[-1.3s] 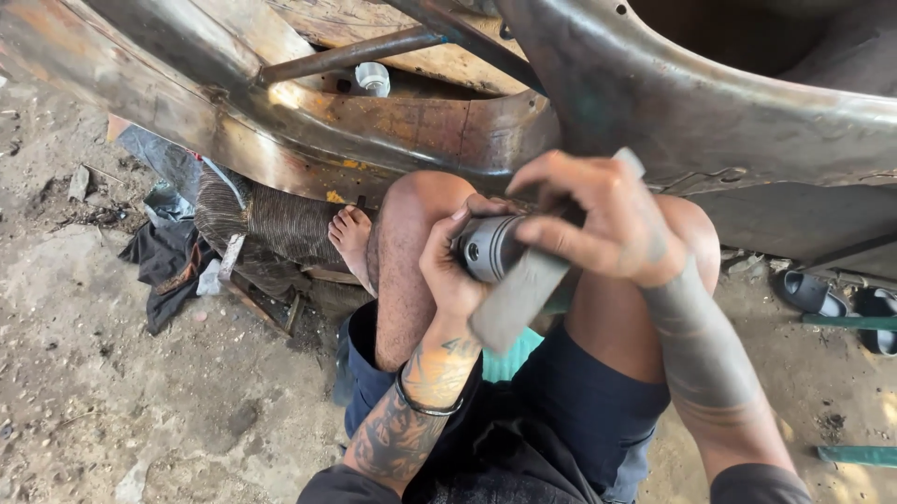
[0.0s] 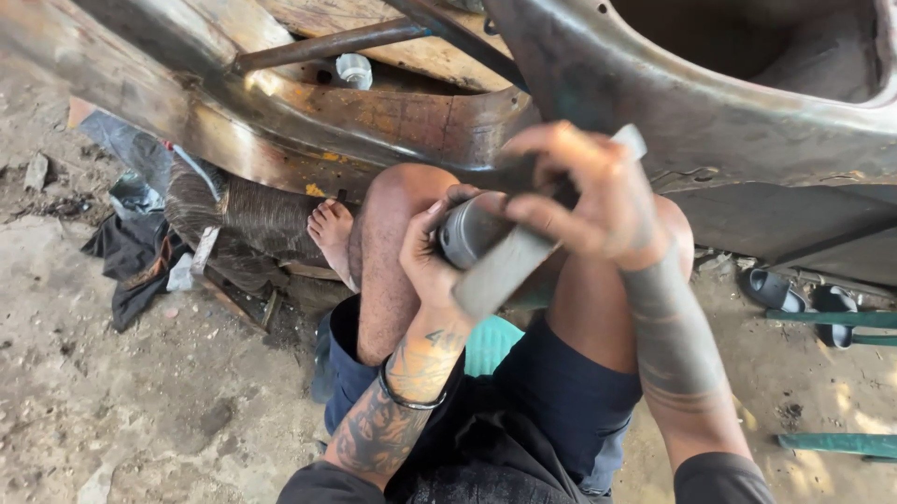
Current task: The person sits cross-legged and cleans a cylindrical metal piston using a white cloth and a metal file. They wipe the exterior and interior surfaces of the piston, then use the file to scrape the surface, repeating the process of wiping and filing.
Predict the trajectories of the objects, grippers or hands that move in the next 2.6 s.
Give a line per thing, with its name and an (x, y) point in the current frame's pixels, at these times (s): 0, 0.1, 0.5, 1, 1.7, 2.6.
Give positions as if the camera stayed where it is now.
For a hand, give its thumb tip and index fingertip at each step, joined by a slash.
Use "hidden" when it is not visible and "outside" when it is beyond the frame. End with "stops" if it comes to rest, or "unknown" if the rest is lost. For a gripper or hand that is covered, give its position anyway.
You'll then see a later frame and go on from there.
flat metal file: (544, 230) (566, 186) (560, 218) (591, 177) (551, 227) (549, 225)
right hand: (518, 198)/(516, 146) (537, 163)/(539, 123) (542, 182)/(545, 140) (573, 152)/(579, 131) (531, 174)/(531, 161) (531, 173)/(531, 166)

